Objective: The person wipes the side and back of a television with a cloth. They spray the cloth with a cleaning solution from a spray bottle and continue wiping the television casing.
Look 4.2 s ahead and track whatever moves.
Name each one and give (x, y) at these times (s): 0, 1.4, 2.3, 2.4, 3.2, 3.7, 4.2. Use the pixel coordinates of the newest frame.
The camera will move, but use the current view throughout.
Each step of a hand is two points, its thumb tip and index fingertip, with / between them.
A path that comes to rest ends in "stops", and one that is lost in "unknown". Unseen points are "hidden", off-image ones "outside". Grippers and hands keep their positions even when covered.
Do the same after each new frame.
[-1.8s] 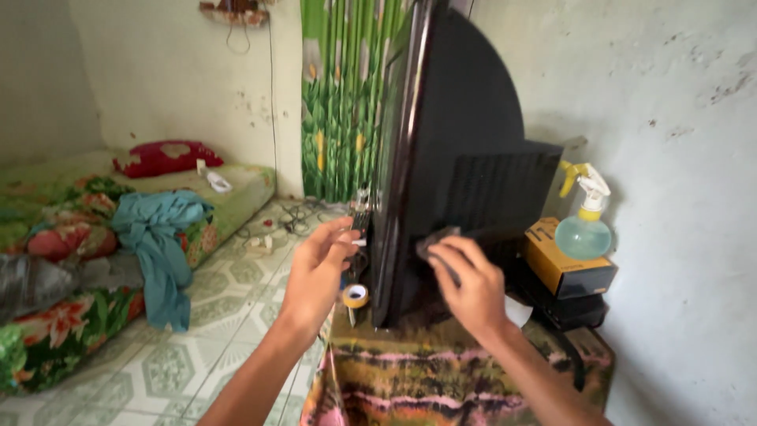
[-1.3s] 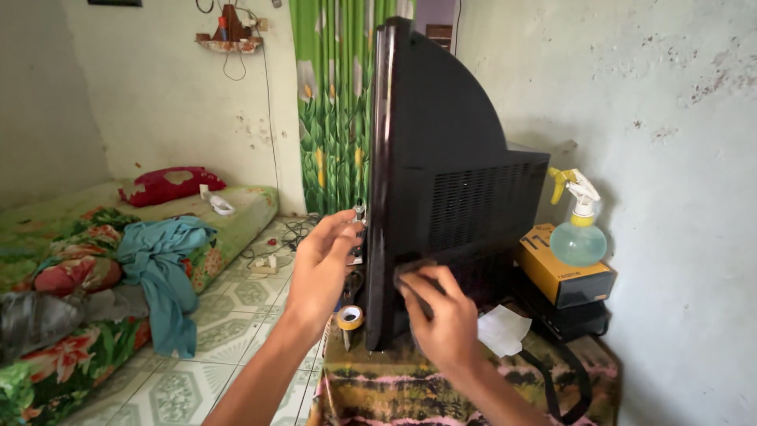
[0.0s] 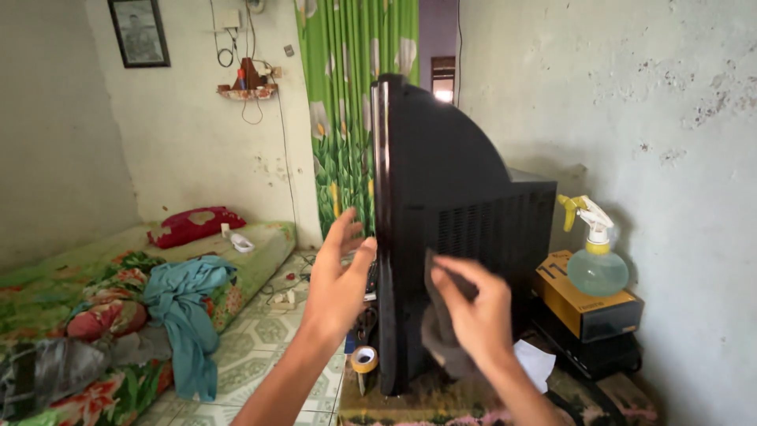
dark grey cleaning cloth: (440, 325) (427, 294) (448, 313) (448, 294) (423, 205) (453, 225) (451, 181)
left hand: (370, 239)/(351, 208) (363, 253)/(352, 223) (359, 250)/(351, 224) (361, 245)/(353, 218) (377, 186)/(363, 158) (363, 141)/(350, 98) (382, 104)/(383, 81)
right hand: (432, 267)/(435, 252) (421, 292)/(417, 276) (444, 292)/(447, 281) (446, 257)/(447, 245) (443, 217)/(428, 213) (437, 202)/(423, 191) (436, 170)/(426, 155)

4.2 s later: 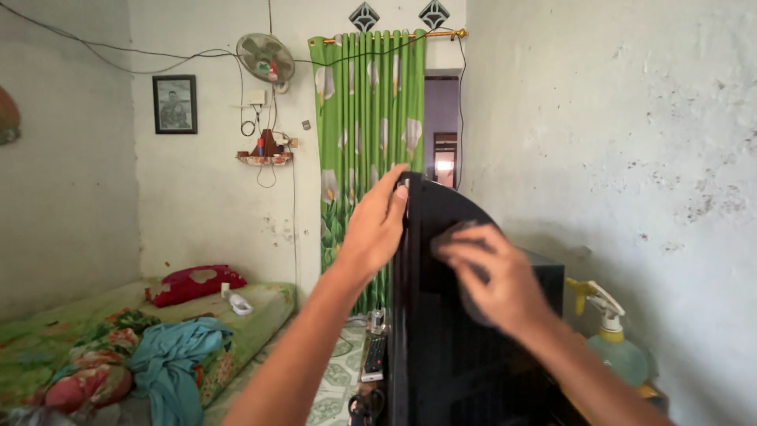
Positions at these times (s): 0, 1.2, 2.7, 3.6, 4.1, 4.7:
dark grey cleaning cloth: (467, 266) (466, 272) (497, 287) (469, 232) (501, 309) (517, 321)
right hand: (452, 254)/(442, 239) (460, 277)/(449, 261) (497, 259)/(497, 245) (472, 208)/(471, 188) (515, 251)/(514, 231) (520, 291)/(522, 260)

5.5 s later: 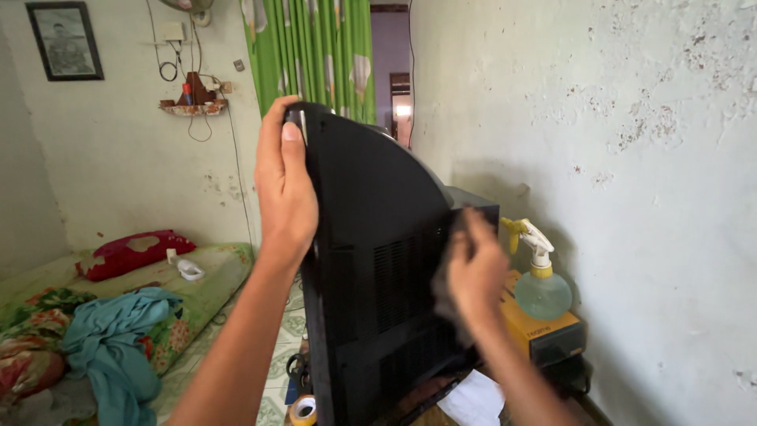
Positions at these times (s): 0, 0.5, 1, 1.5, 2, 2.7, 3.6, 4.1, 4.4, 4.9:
dark grey cleaning cloth: (448, 275) (385, 285) (385, 297) (389, 303) (387, 322) (365, 254) (370, 312) (386, 308) (399, 306) (385, 249)
left hand: (287, 125)/(295, 102) (288, 127)/(295, 100) (292, 129)/(294, 101) (296, 132)/(298, 102) stops
right hand: (459, 232)/(464, 205) (382, 280)/(369, 251) (386, 293)/(374, 266) (385, 287)/(374, 261) (389, 272)/(384, 247) (369, 297)/(346, 266) (352, 264)/(334, 246) (362, 255)/(342, 242) (377, 260)/(350, 245) (382, 211)/(361, 194)

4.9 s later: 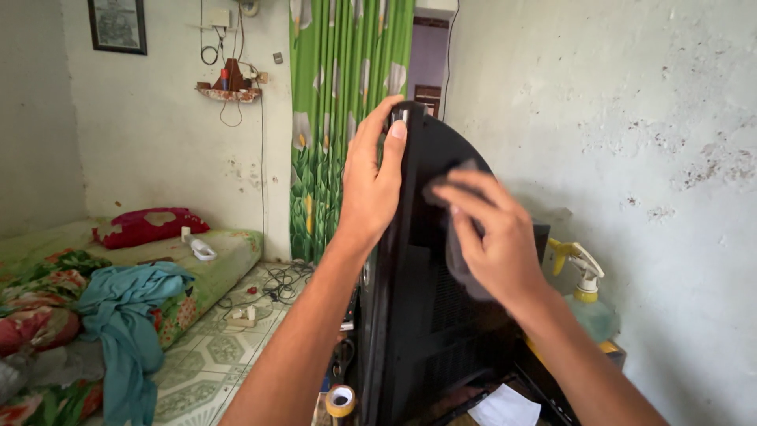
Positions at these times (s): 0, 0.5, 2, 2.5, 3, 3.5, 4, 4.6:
dark grey cleaning cloth: (459, 243) (466, 222) (457, 222) (442, 184) (438, 191) (437, 236) (436, 249) (430, 279)
left hand: (398, 126)/(397, 102) (401, 129)/(401, 103) (380, 117)/(404, 108) (378, 121)/(404, 110) (376, 122)/(402, 110) (386, 124)/(405, 111) (385, 123)/(401, 107) (371, 209)/(362, 177)
right hand: (459, 207)/(443, 189) (458, 200)/(451, 178) (451, 173)/(440, 148) (437, 152)/(426, 124) (434, 153)/(420, 124) (431, 250)/(412, 225) (431, 265)/(414, 244) (425, 306)/(406, 286)

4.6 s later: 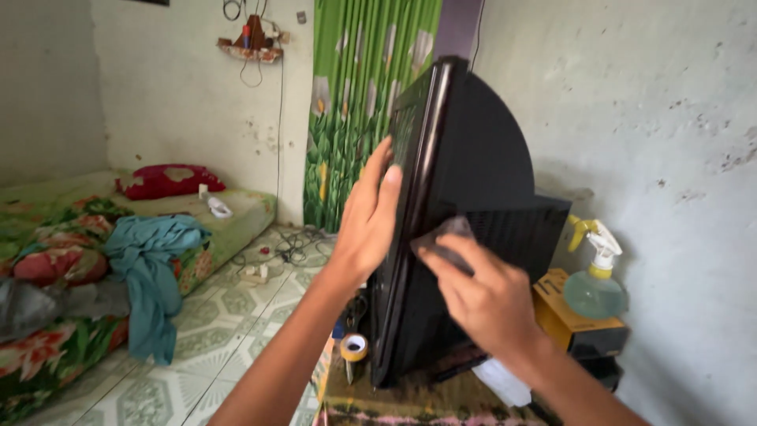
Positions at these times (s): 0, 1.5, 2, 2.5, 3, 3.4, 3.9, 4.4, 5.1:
dark grey cleaning cloth: (445, 243) (409, 360) (414, 337) (421, 295) (449, 253) (456, 229) (486, 249) (434, 336) (426, 372)
left hand: (392, 170)/(384, 140) (339, 311)/(351, 291) (335, 295)/(348, 276) (335, 269)/(353, 249) (329, 263)/(347, 243) (343, 237)/(361, 219) (337, 232)/(355, 211) (357, 252)/(371, 231) (433, 337)/(424, 309)
right hand: (438, 268)/(421, 246) (405, 378)/(390, 374) (406, 361)/(391, 351) (418, 327)/(402, 315) (435, 284)/(423, 265) (450, 216)/(440, 200) (480, 216)/(471, 200) (439, 302)/(437, 279) (447, 372)/(453, 290)

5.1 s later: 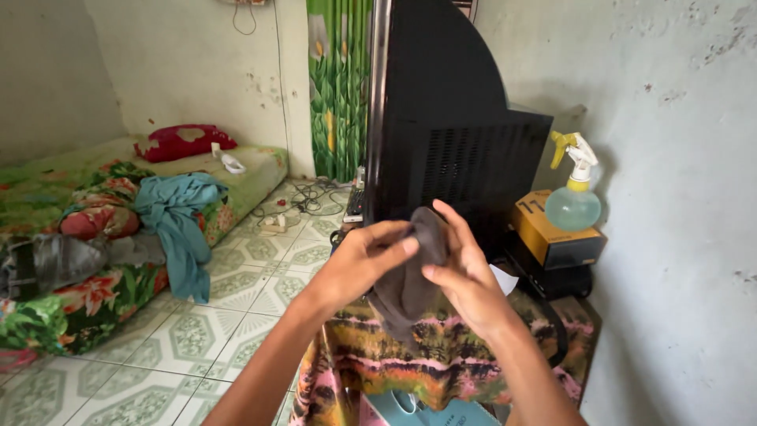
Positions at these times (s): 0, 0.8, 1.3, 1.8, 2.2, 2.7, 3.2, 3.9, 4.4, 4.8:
dark grey cleaning cloth: (410, 275) (413, 285) (428, 302) (437, 346) (436, 319) (433, 302) (442, 291) (443, 282) (431, 305) (427, 276)
left hand: (414, 243)/(410, 225) (407, 258)/(398, 226) (389, 273)/(396, 263) (410, 291)/(407, 281) (410, 278)/(427, 275) (386, 280)/(404, 282) (416, 276)/(412, 265) (415, 241)/(422, 254) (420, 278)/(431, 278) (413, 269)/(414, 268)
right hand: (427, 272)/(434, 204) (452, 254)/(465, 239) (479, 251)/(475, 241) (491, 359)/(473, 350) (476, 288)/(478, 277) (470, 285)/(475, 276) (496, 260)/(499, 245) (472, 238)/(467, 248) (457, 297)/(446, 277) (455, 258)/(459, 212)

